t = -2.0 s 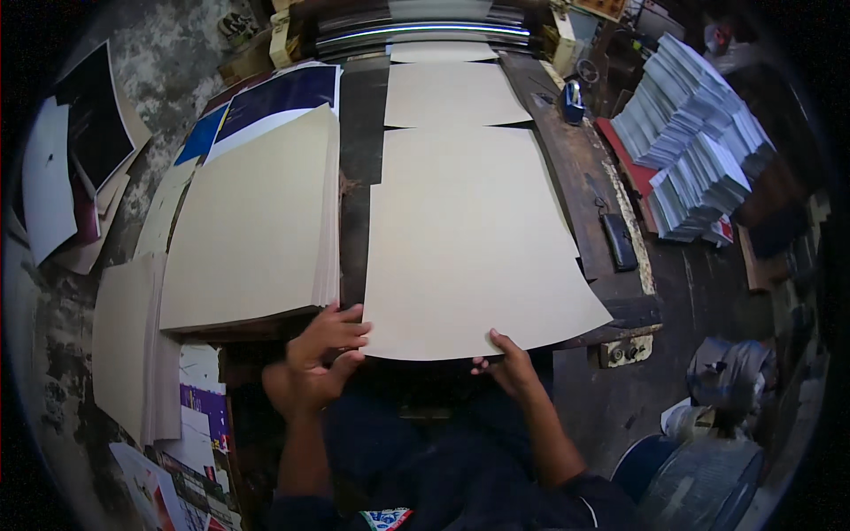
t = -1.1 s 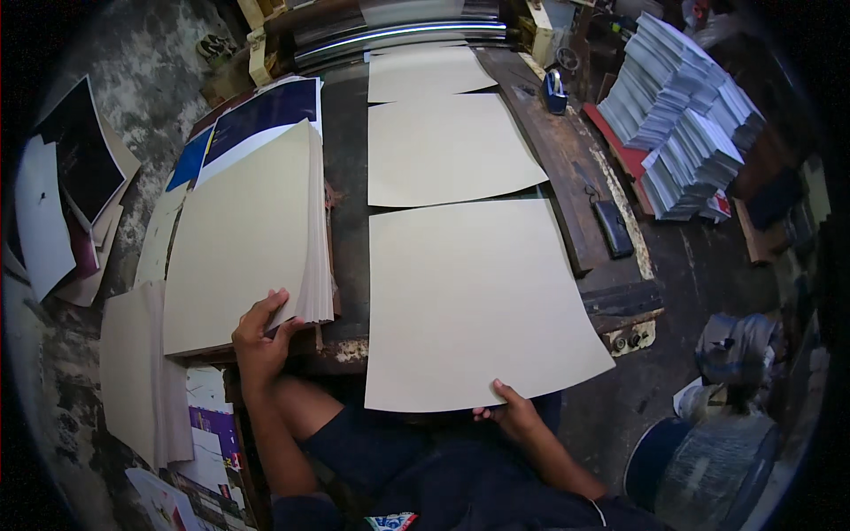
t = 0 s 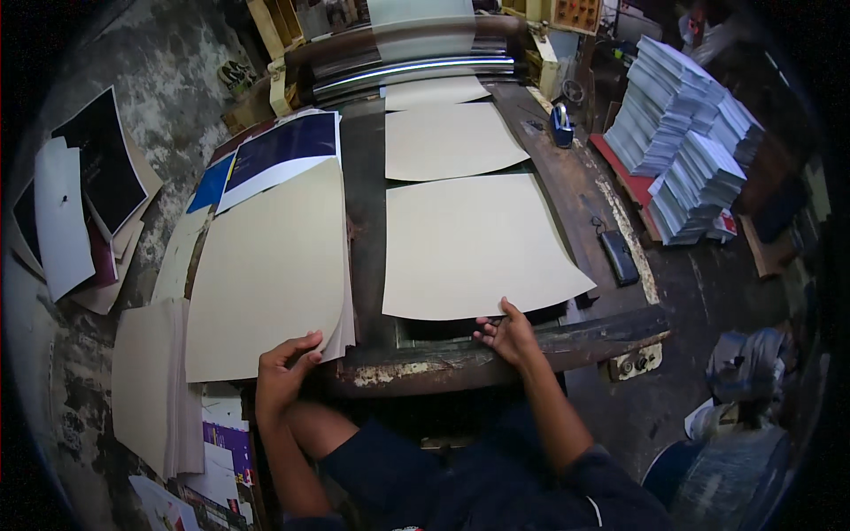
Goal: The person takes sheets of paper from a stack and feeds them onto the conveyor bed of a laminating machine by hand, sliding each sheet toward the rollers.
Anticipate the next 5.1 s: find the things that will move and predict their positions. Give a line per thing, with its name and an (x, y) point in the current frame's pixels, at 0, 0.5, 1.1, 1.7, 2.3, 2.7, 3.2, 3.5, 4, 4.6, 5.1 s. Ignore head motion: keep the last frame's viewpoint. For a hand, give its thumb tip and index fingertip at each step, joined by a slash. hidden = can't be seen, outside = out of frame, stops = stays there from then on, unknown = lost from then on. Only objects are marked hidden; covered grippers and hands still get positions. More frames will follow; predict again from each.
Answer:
beige paper sheet: (478, 247) (443, 115) stops
beige paper sheet: (270, 272) (267, 261) (488, 331) (490, 294) (410, 131) stops
beige paper sheet: hidden hidden (266, 276) (268, 282) (275, 283) (274, 275) (448, 303) (484, 339) (485, 292) (429, 194) (429, 194)
beige paper sheet: hidden hidden hidden hidden hidden hidden (258, 285) (258, 285) (270, 276) (245, 302) (477, 318)
left hand: (319, 353)/(316, 340) (273, 336)/(288, 334) (346, 373)/(324, 337) (296, 326)/(298, 316) (311, 327)/(306, 342) (293, 331)/(300, 334) (379, 406)/(368, 372) (340, 365)/(320, 331) (330, 354)/(321, 331) (313, 344)/(320, 351) (347, 378)/(325, 330)
right hand: (506, 298)/(486, 307) (497, 280)/(483, 284) (486, 395)/(475, 400) (492, 353)/(470, 361) (484, 338)/(486, 322) (495, 342)/(480, 331) (490, 361)/(482, 358) (492, 408)/(479, 414) (506, 350)/(485, 358) (512, 322)/(499, 318) (503, 380)/(494, 387)

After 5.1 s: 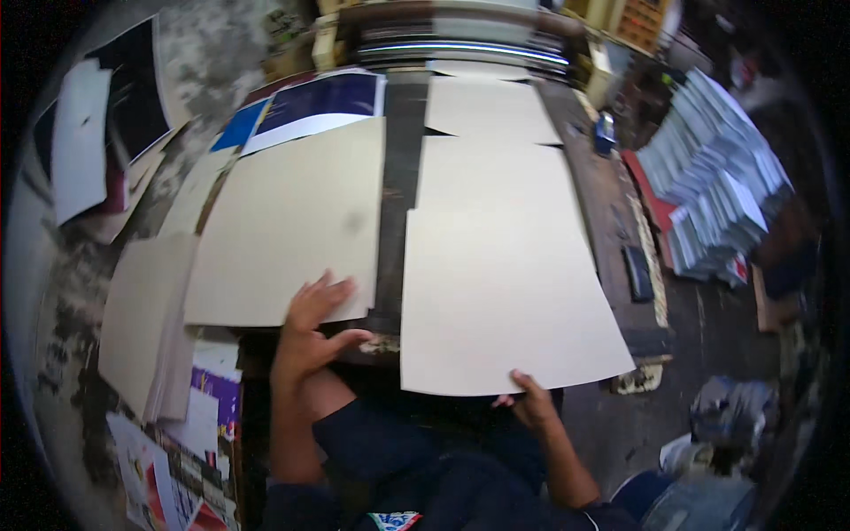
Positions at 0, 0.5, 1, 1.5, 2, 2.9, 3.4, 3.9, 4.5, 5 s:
beige paper sheet: (505, 303) (505, 334) (503, 292) (507, 230) (509, 170) (509, 170) (503, 145) (505, 125) (505, 95) (505, 95)
beige paper sheet: (292, 226) (301, 222) (244, 259) (307, 309) (480, 293) (526, 331) (537, 267) (538, 174) (527, 178) (448, 88)
left hand: (366, 340)/(353, 286) (347, 312)/(339, 285) (288, 258)/(313, 273) (413, 348)/(411, 344) (157, 377)/(143, 385) (121, 385)/(125, 400) (444, 144)/(414, 141) (456, 106)/(436, 104) (358, 270)/(350, 232) (329, 276)/(332, 280)
right hand: (514, 370)/(503, 375) (497, 412)/(477, 417) (531, 361)/(510, 362) (564, 339)/(540, 320) (553, 368)/(544, 368) (520, 404)/(500, 409) (517, 361)/(499, 364) (529, 316)/(506, 325) (529, 252)/(507, 261) (522, 240)/(517, 241)

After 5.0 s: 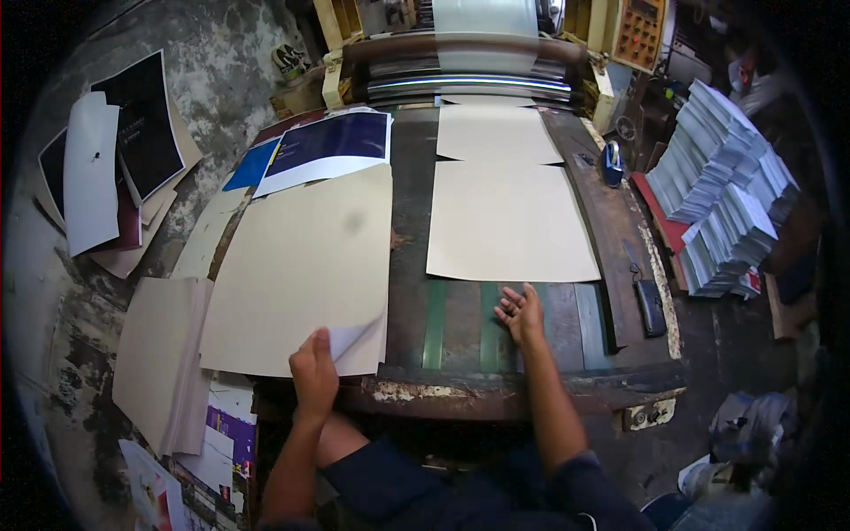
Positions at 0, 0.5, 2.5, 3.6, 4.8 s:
beige paper sheet: (303, 276) (459, 278) (412, 245) stops
beige paper sheet: hidden (270, 291) (471, 389) (516, 116) (516, 116)
bundle of beige paper sheets: (159, 358) (159, 358) (143, 369) (188, 401) (295, 299)
left hand: (335, 335)/(339, 336) (403, 389)/(399, 375) (134, 458)/(120, 447) (219, 476)/(198, 470) (263, 353)/(237, 341)
right hand: (528, 283)/(523, 283) (499, 343)/(490, 349) (505, 431)/(494, 435) (338, 415)/(326, 408) (393, 250)/(419, 265)

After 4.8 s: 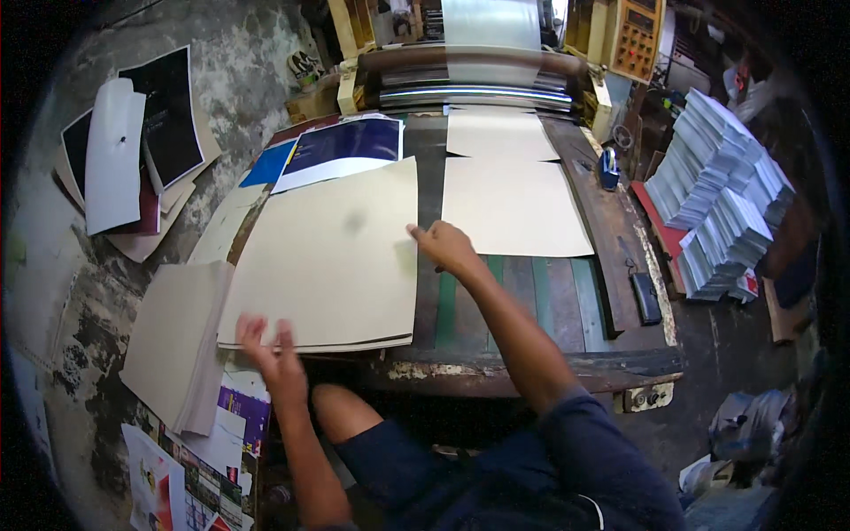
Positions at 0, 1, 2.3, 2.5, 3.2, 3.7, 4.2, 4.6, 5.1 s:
bundle of beige paper sheets: (332, 263) (357, 241) stops
beige paper sheet: (332, 260) (523, 187) (531, 194) (516, 120) stops
beige paper sheet: hidden (300, 275) (360, 224) (372, 216) (548, 271) (540, 234) (534, 132) stops
beige paper sheet: hidden hidden hidden hidden (341, 250) (341, 250) (332, 239) (491, 255) (528, 311)
left hand: (289, 322)/(262, 312) (441, 374)/(439, 328) (376, 314)/(379, 304) (385, 332)/(392, 320) (421, 357)/(403, 302) (404, 339)/(402, 303) (328, 292)/(352, 298) (422, 342)/(435, 339) (413, 342)/(397, 299)
right hand: (410, 236)/(433, 251) (520, 306)/(506, 322) (513, 242)/(499, 246) (501, 239)/(479, 242) (499, 358)/(489, 364) (510, 294)/(494, 302) (516, 263)/(503, 269) (514, 319)/(507, 324) (510, 382)/(497, 387)

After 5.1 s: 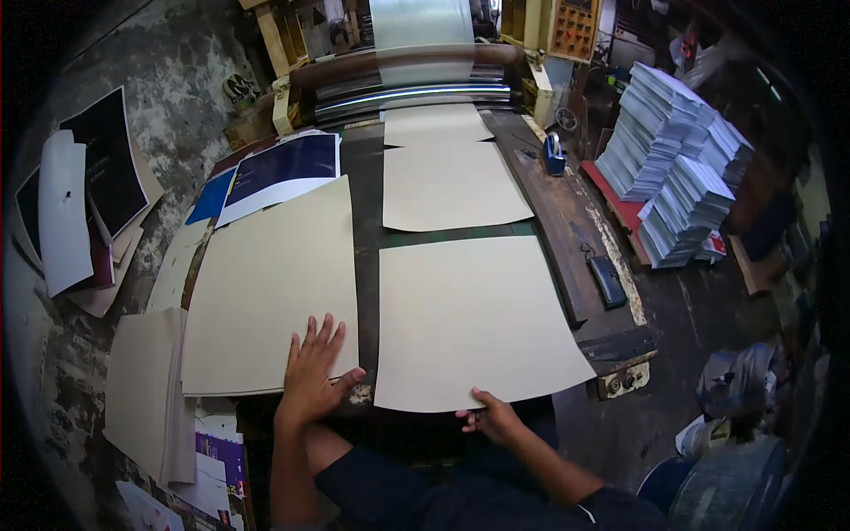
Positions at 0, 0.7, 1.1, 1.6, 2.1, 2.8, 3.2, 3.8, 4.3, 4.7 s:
beige paper sheet: (475, 323) (468, 261) (437, 166) stops
beige paper sheet: (275, 289) (256, 284) (408, 277) (482, 355) (482, 325) (443, 141) stops
beige paper sheet: hidden hidden (238, 315) (238, 315) (276, 292) (389, 287) (484, 344) (488, 368) (481, 331) (476, 300)
beige paper sheet: hidden hidden hidden hidden hidden (227, 323) (227, 323) (270, 299) stops
left hand: (362, 370)/(341, 326) (251, 331)/(285, 329) (375, 376)/(388, 384) (345, 336)/(334, 306) (350, 359)/(344, 332) (372, 390)/(382, 393) (392, 273)/(355, 223) (347, 254)/(299, 221) (353, 380)/(333, 328) (317, 353)/(324, 341)
right hand: (476, 390)/(464, 396) (483, 309)/(466, 318) (500, 320)/(467, 316) (483, 423)/(474, 427) (493, 387)/(475, 397) (519, 350)/(494, 340) (508, 402)/(499, 407) (498, 438)/(485, 443) (502, 392)/(484, 401) (507, 370)/(497, 368)

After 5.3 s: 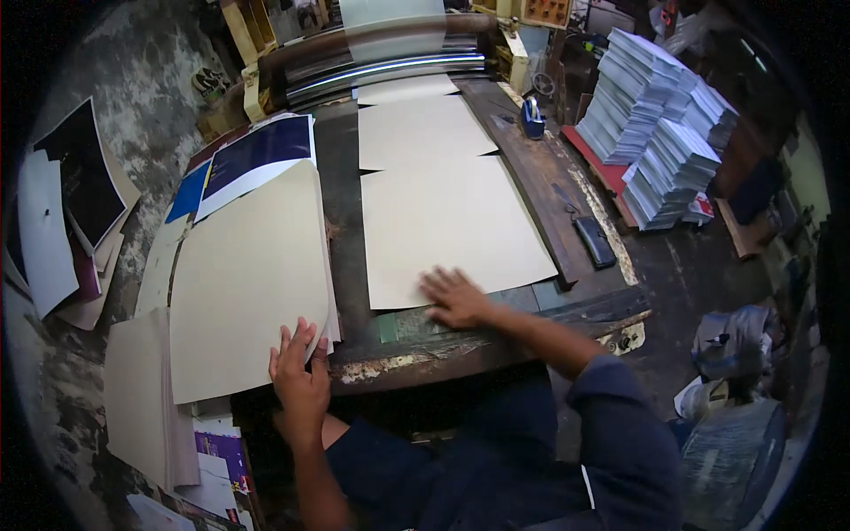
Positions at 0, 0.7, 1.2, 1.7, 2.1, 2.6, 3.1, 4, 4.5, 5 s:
bundle of beige paper sheets: (252, 285) (252, 285) (252, 285) (252, 285) (252, 285) (252, 285) (252, 285) (224, 281) (239, 293) (238, 290)
beige paper sheet: (452, 232) (439, 191) (425, 151) stops
beige paper sheet: (250, 283) (240, 281) (448, 275) (461, 270) (386, 139) stops
beige paper sheet: hidden hidden (249, 283) (249, 283) (238, 286) (423, 282) (476, 339) (438, 261) stops
left hand: (324, 342)/(313, 329) (284, 335)/(287, 329) (369, 378)/(334, 312) (328, 351)/(314, 320) (251, 323)/(279, 330) (381, 399)/(375, 373) (335, 350)/(309, 325) (259, 334)/(276, 332) (278, 336)/(286, 344) (311, 348)/(299, 348)
right hand: (429, 314)/(420, 281) (486, 229)/(496, 219) (475, 331)/(462, 340) (473, 326)/(461, 336) (477, 291)/(462, 301) (484, 324)/(472, 329) (489, 413)/(475, 420) (482, 341)/(475, 339) (241, 179)/(249, 179) (361, 247)/(366, 222)

